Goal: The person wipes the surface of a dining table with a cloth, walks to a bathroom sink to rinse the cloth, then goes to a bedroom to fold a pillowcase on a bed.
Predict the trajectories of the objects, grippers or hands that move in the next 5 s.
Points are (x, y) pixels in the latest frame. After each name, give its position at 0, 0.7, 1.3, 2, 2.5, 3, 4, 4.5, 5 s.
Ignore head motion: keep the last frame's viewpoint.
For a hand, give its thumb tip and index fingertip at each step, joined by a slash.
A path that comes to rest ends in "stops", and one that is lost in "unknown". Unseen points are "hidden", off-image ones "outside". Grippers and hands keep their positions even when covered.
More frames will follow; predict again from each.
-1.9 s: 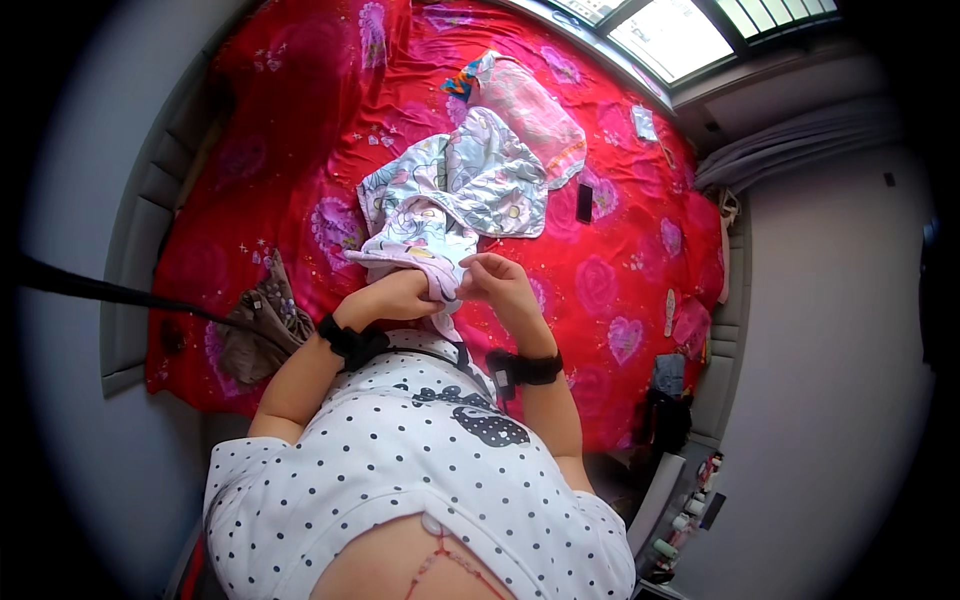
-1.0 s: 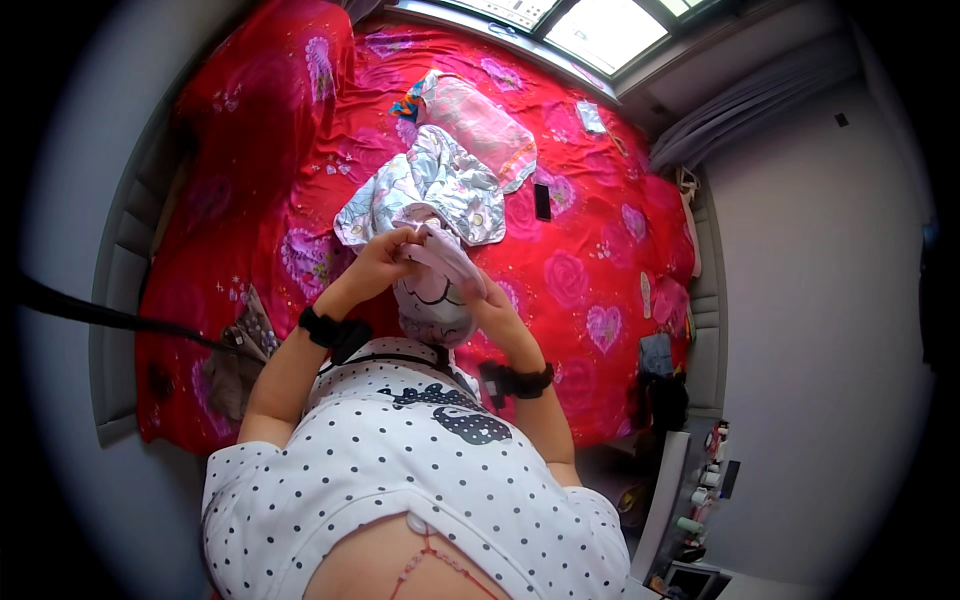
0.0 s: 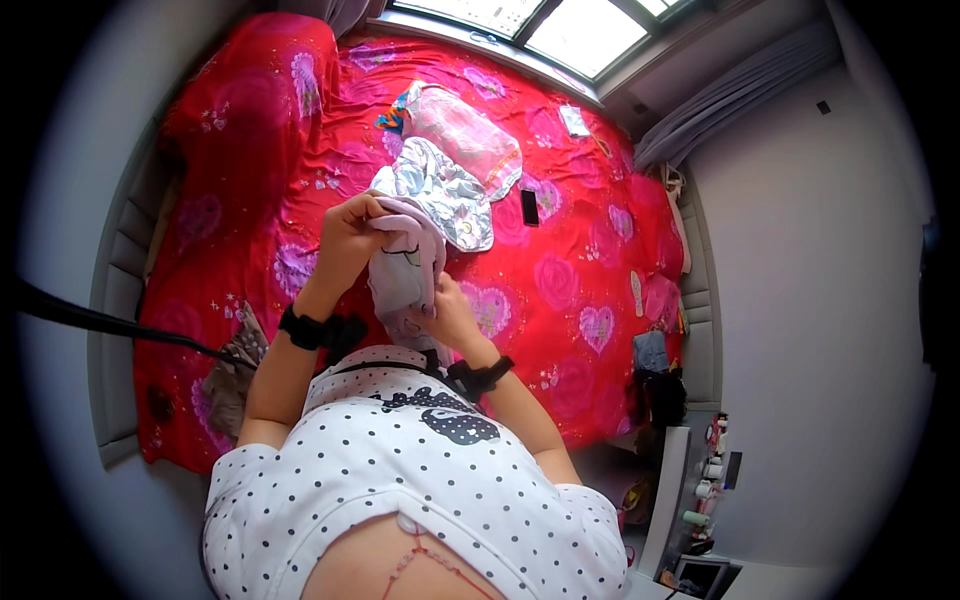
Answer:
floral cloth with pink trim: (413, 252) (444, 164) (368, 197) (468, 174) (487, 80) (476, 44) (540, 269) (583, 318) (572, 337)
left hand: (403, 227)/(391, 223) (429, 10)/(398, 0) outside unknown
right hand: (413, 306)/(420, 281) (408, 343)/(398, 312) (464, 295)/(457, 286) (799, 343)/(797, 333) (849, 233)/(847, 219) (797, 124)/(801, 118) (720, 203)/(719, 199) (897, 297)/(894, 266) (899, 298)/(896, 271)

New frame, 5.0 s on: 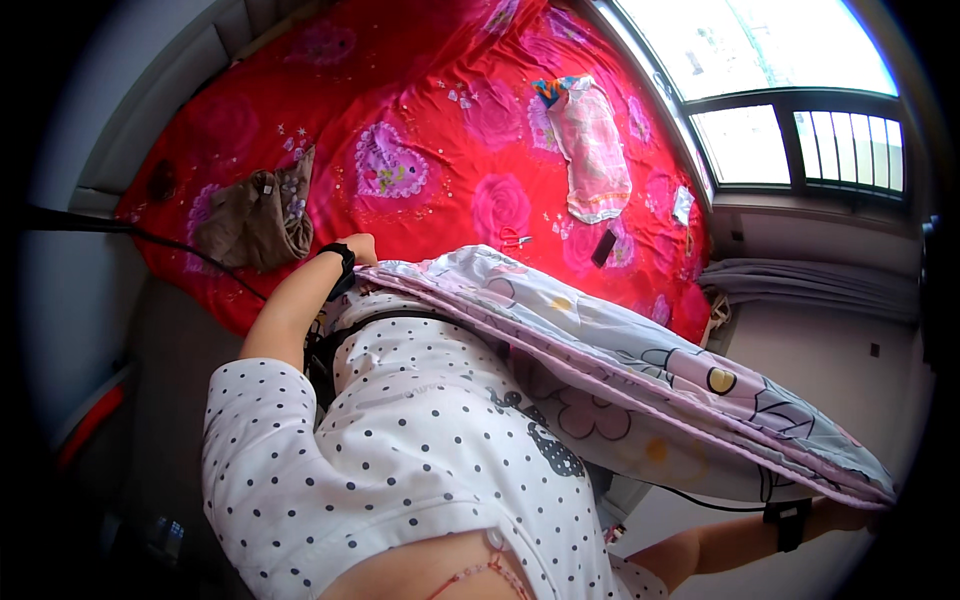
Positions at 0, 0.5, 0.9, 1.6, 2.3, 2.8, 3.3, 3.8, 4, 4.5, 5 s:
floral cloth with pink trim: (615, 367) (603, 362) (603, 357) (514, 218) (528, 231) (610, 215) (628, 200) (564, 233) (524, 203) (549, 140) (402, 252)
left hand: (376, 263)/(371, 258) (366, 226)/(365, 233) (366, 193)/(364, 202) outside (697, 136)/(709, 101) (533, 252)/(554, 218) (449, 179)/(506, 145) (451, 102)/(463, 86) (466, 50)/(485, 45) (361, 90)/(371, 91) (255, 301)/(260, 304)
right hand: (873, 497)/(879, 476) (859, 494)/(864, 477) (826, 438)/(825, 430) (736, 446)/(729, 435) (684, 138)/(690, 122) (766, 173)/(778, 172) (786, 256)/(791, 264) (730, 252)/(734, 247) (685, 236)/(685, 235) (665, 321)/(673, 333) (465, 396)/(467, 388)

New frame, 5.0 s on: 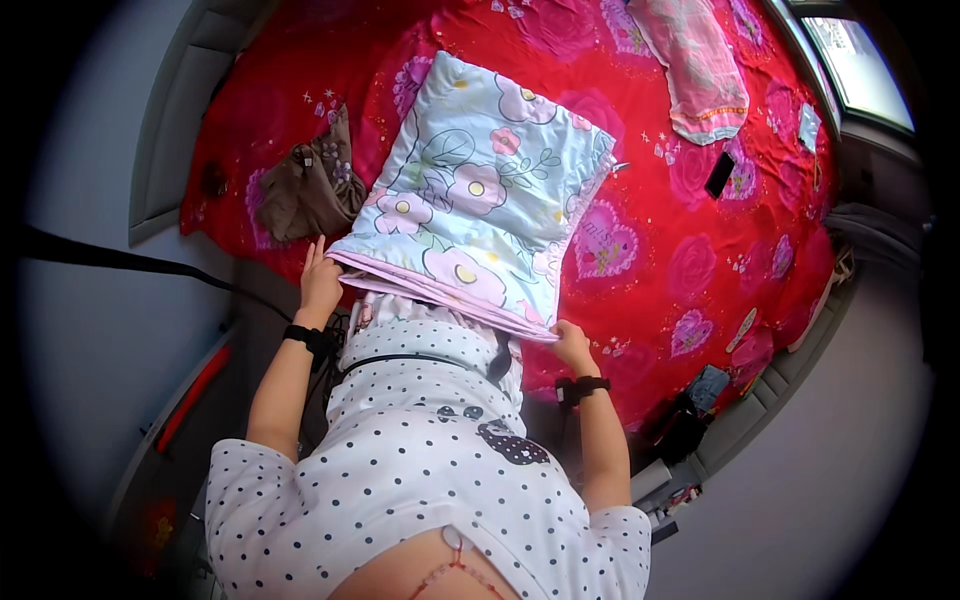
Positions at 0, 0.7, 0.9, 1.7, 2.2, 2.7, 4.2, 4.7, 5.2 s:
floral cloth with pink trim: (480, 195) (498, 156) stops
left hand: (335, 266)/(341, 267) (418, 64)/(408, 47) (414, 90)/(391, 85) (398, 98)/(377, 98) (391, 109)/(379, 116) (421, 73)/(409, 72) (461, 125)/(462, 91) (475, 163)/(473, 126) (463, 188)/(464, 154)
right hand: (549, 338)/(553, 329) (609, 157)/(610, 153) (598, 154)/(601, 151) (587, 203)/(578, 203) (590, 202)/(588, 197) (600, 171)/(616, 174) (544, 165)/(572, 145) (482, 175)/(512, 144) (463, 204)/(485, 174)

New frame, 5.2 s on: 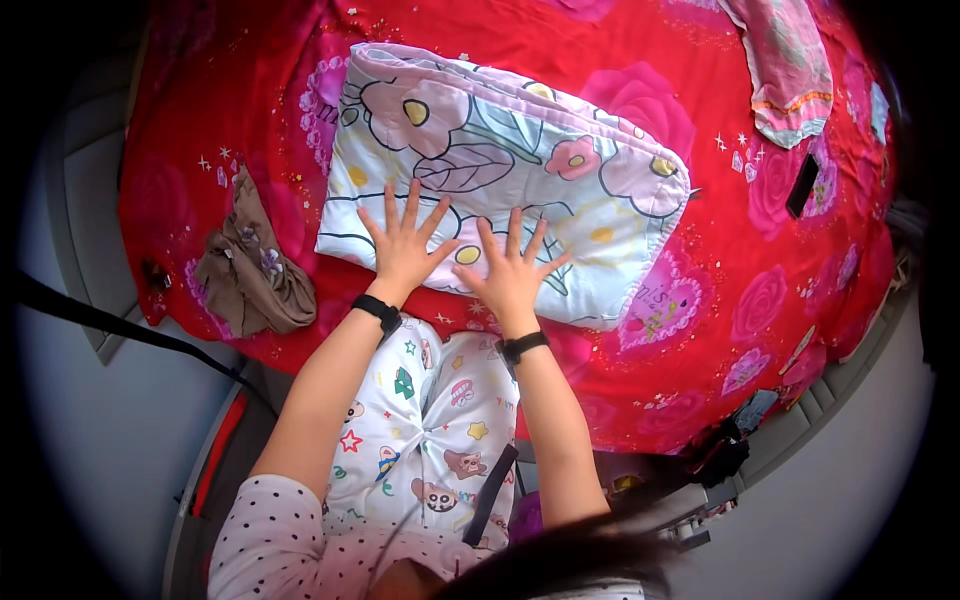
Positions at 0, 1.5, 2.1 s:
floral cloth with pink trim: (499, 183) (288, 104) (237, 86)
left hand: (456, 237)/(450, 190) (127, 161)/(99, 162) (465, 333)/(476, 279)
right hand: (459, 263)/(484, 215) (453, 177)/(477, 138) (560, 415)/(563, 407)

